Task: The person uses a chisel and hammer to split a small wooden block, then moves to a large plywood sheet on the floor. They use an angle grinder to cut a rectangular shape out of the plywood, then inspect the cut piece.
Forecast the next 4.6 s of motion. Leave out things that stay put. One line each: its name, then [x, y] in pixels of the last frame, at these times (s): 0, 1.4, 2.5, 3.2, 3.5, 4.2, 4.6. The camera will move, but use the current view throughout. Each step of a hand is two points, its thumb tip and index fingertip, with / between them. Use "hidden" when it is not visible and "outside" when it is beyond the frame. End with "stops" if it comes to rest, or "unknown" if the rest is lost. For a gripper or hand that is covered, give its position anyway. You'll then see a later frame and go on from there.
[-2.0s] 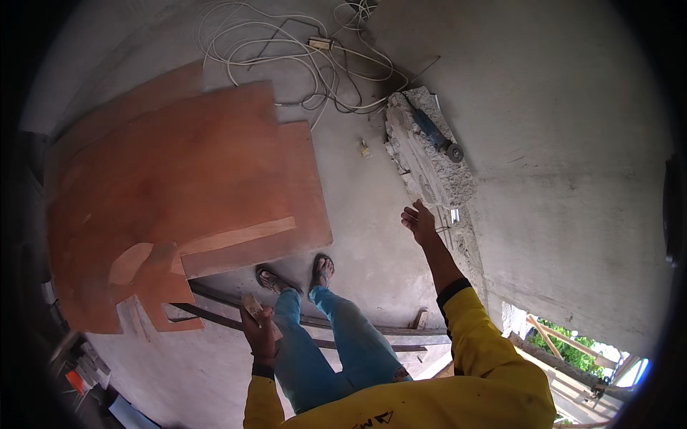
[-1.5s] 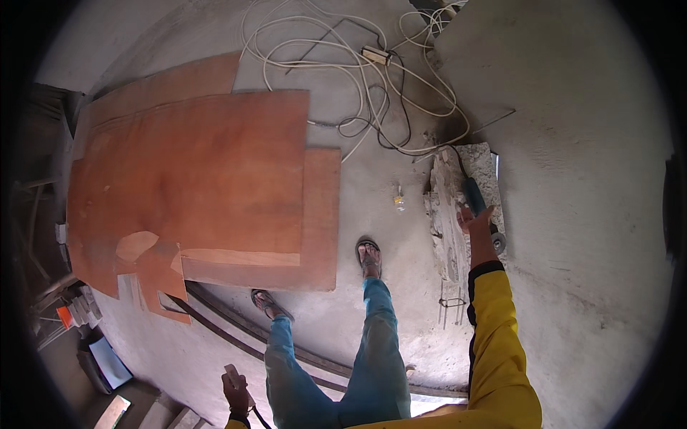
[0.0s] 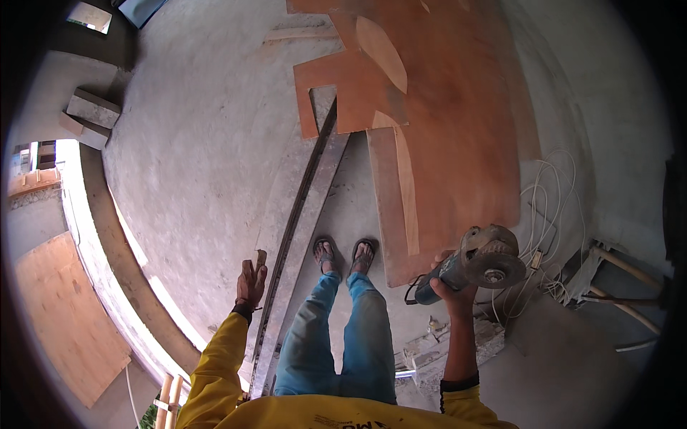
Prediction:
blue angle grinder: [467, 268] [426, 131] [395, 166] [393, 171] [396, 161] [391, 155] [391, 154]
small wooden block: [261, 262] [290, 161] stops
U-shaped plywood piece: [338, 86] [338, 86] [329, 76] stops
left hand: [265, 267]/[253, 265] [327, 139]/[321, 130] [332, 109]/[325, 112] [329, 109]/[324, 113] [330, 107]/[325, 113] [333, 109]/[329, 116] [334, 108]/[330, 116]
right hand: [436, 278]/[450, 252] [416, 135]/[424, 128] [389, 169]/[392, 166] [404, 168]/[395, 170] [389, 161]/[395, 159] [384, 156]/[390, 154] [384, 155]/[390, 151]

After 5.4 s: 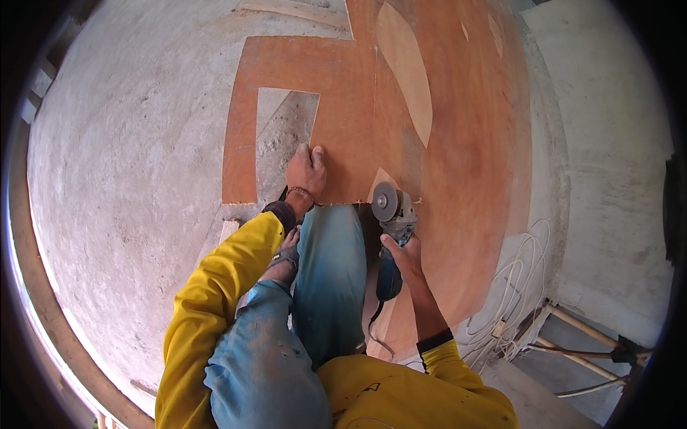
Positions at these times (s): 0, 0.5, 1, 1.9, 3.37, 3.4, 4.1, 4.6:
blue angle grinder: [394, 236] [397, 228] [399, 225] [403, 218] [405, 192] [405, 192] [405, 174] [404, 164]
right hand: [383, 237]/[388, 230] [387, 226]/[392, 221] [387, 225]/[393, 220] [391, 212]/[397, 212] [392, 187]/[398, 191] [392, 186]/[397, 190] [392, 165]/[398, 172] [392, 157]/[399, 165]

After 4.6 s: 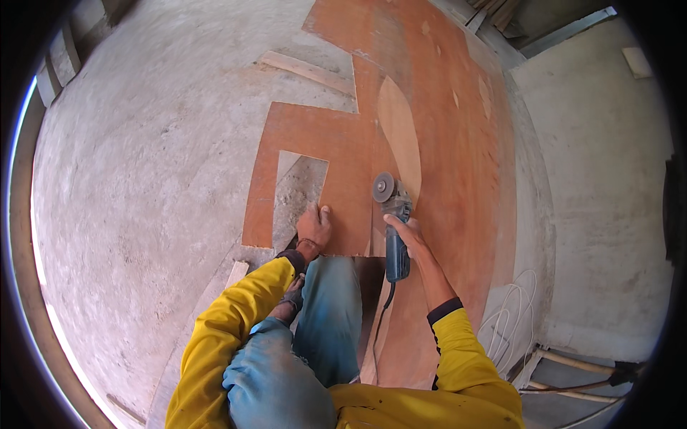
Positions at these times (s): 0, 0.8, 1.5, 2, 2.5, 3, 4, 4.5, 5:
blue angle grinder: [396, 223] [398, 213] [398, 220] [397, 233] [397, 215] [397, 205] [396, 192] [396, 186] [395, 177]
right hand: [386, 216]/[392, 224] [387, 205]/[394, 213] [387, 212]/[395, 220] [387, 227]/[392, 233] [387, 206]/[393, 215] [387, 196]/[393, 205] [386, 185]/[392, 194] [386, 177]/[392, 186] [385, 169]/[391, 179]

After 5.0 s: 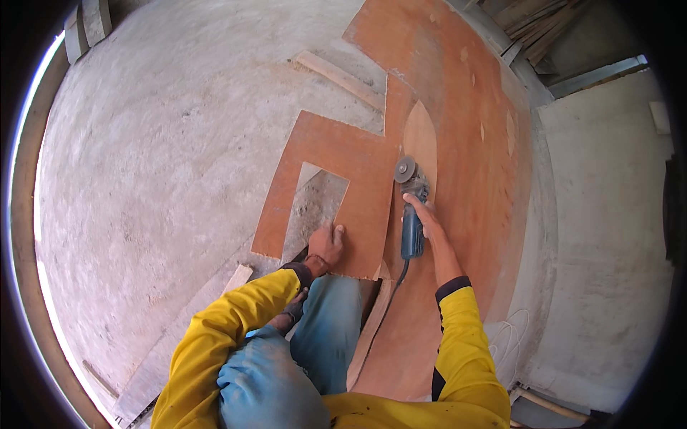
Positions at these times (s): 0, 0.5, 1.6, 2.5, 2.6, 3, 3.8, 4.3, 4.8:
blue angle grinder: [413, 204] [413, 197] [415, 184] [422, 183] [426, 184] [436, 187] [439, 303] [419, 293] [414, 297]
U-shaped plywood piece: [350, 174] [349, 173] [349, 173] [348, 173] [347, 174] [347, 172] [373, 191] [382, 204] [437, 218]
left hand: [341, 226]/[332, 230] [341, 227]/[332, 231] [343, 229]/[333, 232] [342, 231]/[333, 233] [343, 230]/[333, 231] [342, 228]/[332, 232] [333, 221]/[324, 224] [325, 264]/[331, 225] [345, 242]/[364, 234]
right hand: [405, 195]/[409, 205] [406, 187]/[410, 197] [406, 173]/[412, 185] [415, 172]/[419, 184] [421, 173]/[424, 185] [450, 169]/[433, 184] [442, 297]/[432, 294] [421, 288]/[412, 286] [413, 290]/[408, 290]

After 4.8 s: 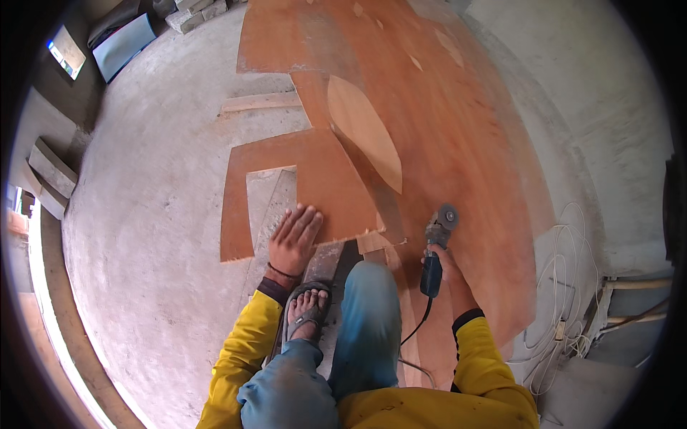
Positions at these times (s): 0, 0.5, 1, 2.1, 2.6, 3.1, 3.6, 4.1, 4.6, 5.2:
blue angle grinder: [436, 250] [434, 247] [440, 250] outside outside outside hidden hidden [579, 396] [650, 306]
U-shaped plywood piece: [301, 166] [256, 115] [177, 227] hidden [221, 252] stops
large plywood sheets: [456, 161] [456, 161] [456, 161] [456, 161] [458, 233] [469, 207] [579, 177] [630, 105] [619, 128] [606, 141]
left hand: [310, 232]/[320, 217] [204, 98]/[193, 107] [177, 241]/[176, 231] [315, 193]/[309, 192] [342, 193]/[345, 202] [369, 198]/[354, 202] [562, 83]/[548, 95] unknown
right hand: [430, 244]/[428, 246] [428, 243]/[426, 246] [435, 246]/[431, 248] outside outside outside unknown

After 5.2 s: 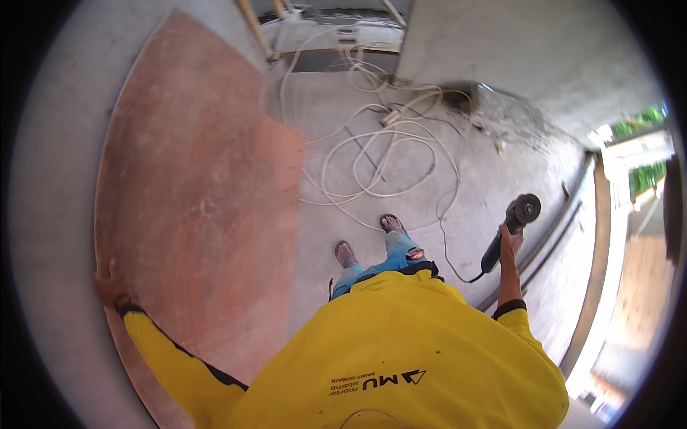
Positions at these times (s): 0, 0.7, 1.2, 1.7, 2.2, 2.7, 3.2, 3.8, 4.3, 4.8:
blue angle grinder: [509, 231] [560, 340] [516, 354] [512, 341] [535, 317] [524, 308] [506, 320] [490, 329] [489, 330] [510, 334]
large plywood sheets: [193, 214] [234, 318] stops
left hand: [112, 260]/[97, 273] [314, 204]/[309, 190] [446, 192]/[445, 186] [491, 180]/[486, 176] [582, 192]/[581, 190] [586, 254]/[585, 252] [538, 301]/[538, 301] [513, 311]/[521, 308] [524, 317]/[524, 317] [530, 324]/[530, 325]
right hand: [501, 225]/[507, 220] [569, 334]/[569, 341] [515, 347]/[509, 358] [505, 334]/[500, 346] [528, 313]/[518, 322] [519, 301]/[509, 304] [502, 313]/[493, 319] [485, 328]/[477, 330] [486, 327]/[475, 330] [522, 323]/[516, 324]

